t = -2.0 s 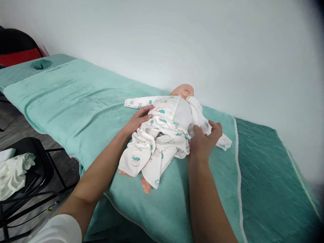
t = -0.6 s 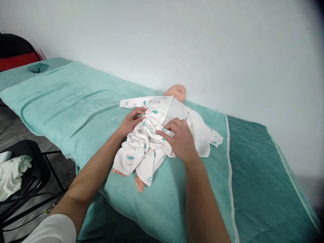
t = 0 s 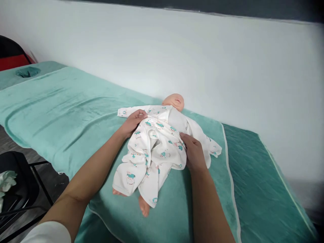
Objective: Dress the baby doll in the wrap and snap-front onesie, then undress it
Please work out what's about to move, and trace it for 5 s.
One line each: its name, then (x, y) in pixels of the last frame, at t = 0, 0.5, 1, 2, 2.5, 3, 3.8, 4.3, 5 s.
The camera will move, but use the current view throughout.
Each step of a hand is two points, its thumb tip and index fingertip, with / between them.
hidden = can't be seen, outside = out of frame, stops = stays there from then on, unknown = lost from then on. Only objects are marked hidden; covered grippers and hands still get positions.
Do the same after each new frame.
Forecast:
left hand: (147, 114)/(143, 115) (149, 125)/(147, 124) (144, 118)/(142, 119) (140, 123)/(142, 121) unknown
right hand: (181, 132)/(186, 144) (172, 140)/(179, 148) (188, 137)/(180, 136) (176, 142)/(180, 141) (177, 140)/(179, 140) (178, 140)/(180, 141) (173, 139)/(177, 136) (172, 140)/(178, 139) (171, 141)/(177, 139)

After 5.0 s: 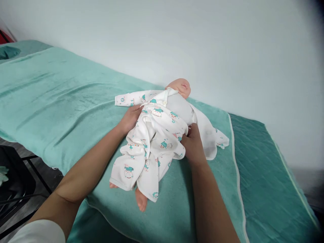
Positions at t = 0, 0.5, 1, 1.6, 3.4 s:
white printed baby pants: (150, 143) (150, 143) (150, 144) (150, 144) (155, 152)
left hand: (149, 108)/(150, 113) (148, 107)/(148, 115) (149, 108)/(148, 115) (148, 107)/(147, 114) (150, 118)/(154, 113)
right hand: (176, 133)/(184, 130) (177, 132)/(183, 131) (176, 133)/(183, 131) (177, 133)/(184, 132) (177, 128)/(177, 126)

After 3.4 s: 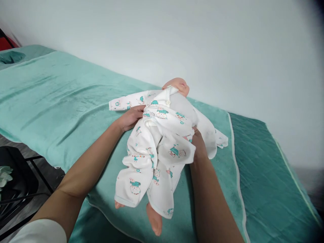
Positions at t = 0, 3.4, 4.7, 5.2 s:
white printed baby pants: (154, 151) (150, 140) (148, 146) (149, 139)
left hand: (149, 118)/(154, 112) (150, 110)/(148, 107) (156, 112)/(151, 110) (156, 97)/(150, 95)
right hand: (176, 127)/(176, 125) (175, 126)/(174, 120) (169, 120)/(174, 126) (185, 110)/(175, 111)

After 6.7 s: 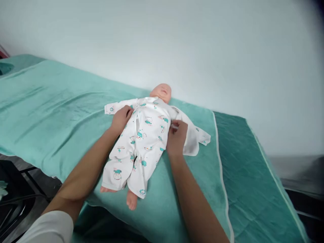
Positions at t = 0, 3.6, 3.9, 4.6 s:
white printed snap-front baby shirt: (154, 112) hidden hidden (145, 116)
right hand: (171, 128)/(172, 123) (117, 126)/(115, 120) (119, 122)/(120, 118) (123, 125)/(121, 118)

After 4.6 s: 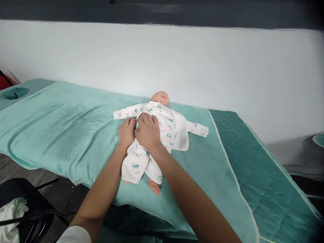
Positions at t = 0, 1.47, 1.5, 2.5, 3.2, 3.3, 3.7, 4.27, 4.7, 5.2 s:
left hand: (134, 128)/(136, 122) (120, 112)/(123, 111) (120, 111)/(122, 111) (138, 119)/(141, 116) (157, 99)/(157, 100) (152, 96)/(152, 97) (156, 102)/(159, 101) (159, 102)/(159, 104) (159, 101)/(159, 103) (158, 105)/(161, 103)
right hand: (139, 127)/(137, 122) (139, 126)/(137, 117) (139, 126)/(137, 118) (179, 126)/(183, 132) (184, 122)/(179, 115) (182, 121)/(178, 113) (165, 104)/(167, 110) (161, 101)/(160, 104) (158, 101)/(158, 103) (157, 107)/(158, 106)

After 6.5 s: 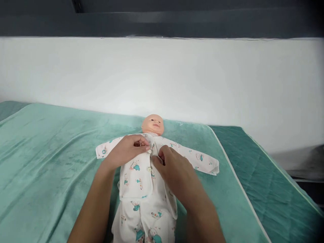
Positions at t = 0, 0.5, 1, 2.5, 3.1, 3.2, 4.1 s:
left hand: (151, 147)/(150, 149) (151, 151)/(149, 155) (159, 148)/(155, 150) (158, 150)/(150, 148) (136, 138)/(142, 137) (134, 138)/(141, 135) (98, 153)/(99, 145)
right hand: (158, 157)/(160, 161) (159, 155)/(164, 161) (159, 150)/(158, 150) (154, 155)/(150, 150) (169, 141)/(165, 139) (165, 140)/(161, 137) (202, 202)/(204, 186)

